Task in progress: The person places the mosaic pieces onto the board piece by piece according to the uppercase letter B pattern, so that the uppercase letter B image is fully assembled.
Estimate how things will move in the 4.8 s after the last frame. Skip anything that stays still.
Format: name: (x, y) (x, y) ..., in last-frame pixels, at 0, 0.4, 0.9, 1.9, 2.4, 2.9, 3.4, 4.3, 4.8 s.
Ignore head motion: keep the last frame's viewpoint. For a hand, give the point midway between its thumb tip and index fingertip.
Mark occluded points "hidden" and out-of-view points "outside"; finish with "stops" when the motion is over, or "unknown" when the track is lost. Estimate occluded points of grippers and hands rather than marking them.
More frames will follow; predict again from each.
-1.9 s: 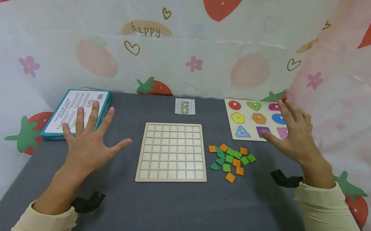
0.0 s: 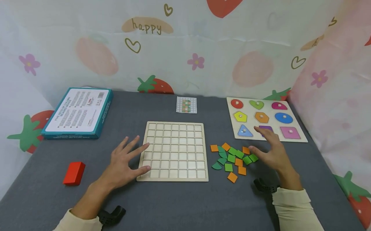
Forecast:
orange square tile: (246, 150) (246, 150) (246, 150) (245, 148) (246, 148) (249, 143) (246, 136) (216, 124) (194, 125)
left hand: (150, 153) (152, 157) (153, 162) unknown
right hand: (245, 137) (243, 140) (240, 144) (239, 146) (238, 147) (241, 140) (239, 135) (211, 124) (191, 125)

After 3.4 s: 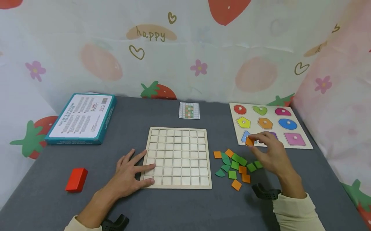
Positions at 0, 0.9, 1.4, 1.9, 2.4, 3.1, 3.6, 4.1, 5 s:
orange square tile: (250, 142) (220, 129) (198, 131) (185, 134) (173, 136) (170, 138) stops
right hand: (242, 141) (214, 130) (194, 131) (181, 133) (171, 135) (168, 136) (168, 136) (177, 130) (208, 130)

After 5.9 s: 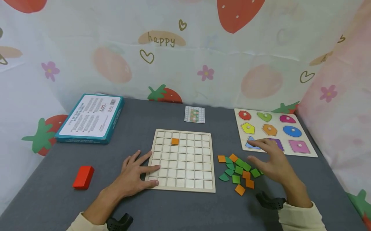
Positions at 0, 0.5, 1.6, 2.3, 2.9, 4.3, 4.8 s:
light green square tile: (261, 171) (261, 171) (263, 170) (266, 158) (251, 138) (193, 132) (185, 138)
right hand: (241, 148) (251, 155) (253, 167) (255, 157) (242, 139) (189, 132) (181, 138)

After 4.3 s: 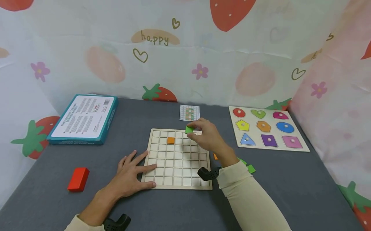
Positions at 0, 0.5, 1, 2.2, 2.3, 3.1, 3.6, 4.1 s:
light green square tile: (189, 130) (181, 137) (179, 140) stops
right hand: (185, 130) (176, 137) (175, 138) (189, 130) (192, 130) (221, 139) (218, 147) (218, 149)

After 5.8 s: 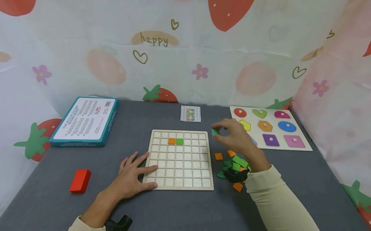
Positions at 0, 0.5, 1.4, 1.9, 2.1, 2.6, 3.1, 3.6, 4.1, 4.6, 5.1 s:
dark green quarter-circle tile: (215, 132) (198, 131) (187, 141) stops
right hand: (208, 131) (193, 130) (183, 139) (185, 137) (190, 135) (208, 133) (224, 139) (227, 142) (223, 148) stops

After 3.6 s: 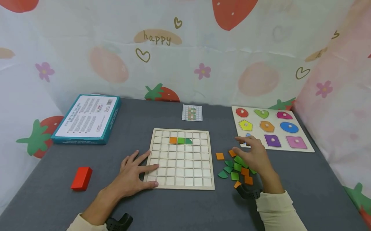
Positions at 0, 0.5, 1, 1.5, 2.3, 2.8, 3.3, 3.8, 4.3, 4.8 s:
orange square tile: (232, 153) (232, 153) (233, 152) (233, 153) (230, 140) (210, 138) (195, 142) (189, 146) stops
right hand: (229, 142) (225, 148) (226, 150) (226, 150) (224, 140) (205, 138) (191, 141) (185, 144) stops

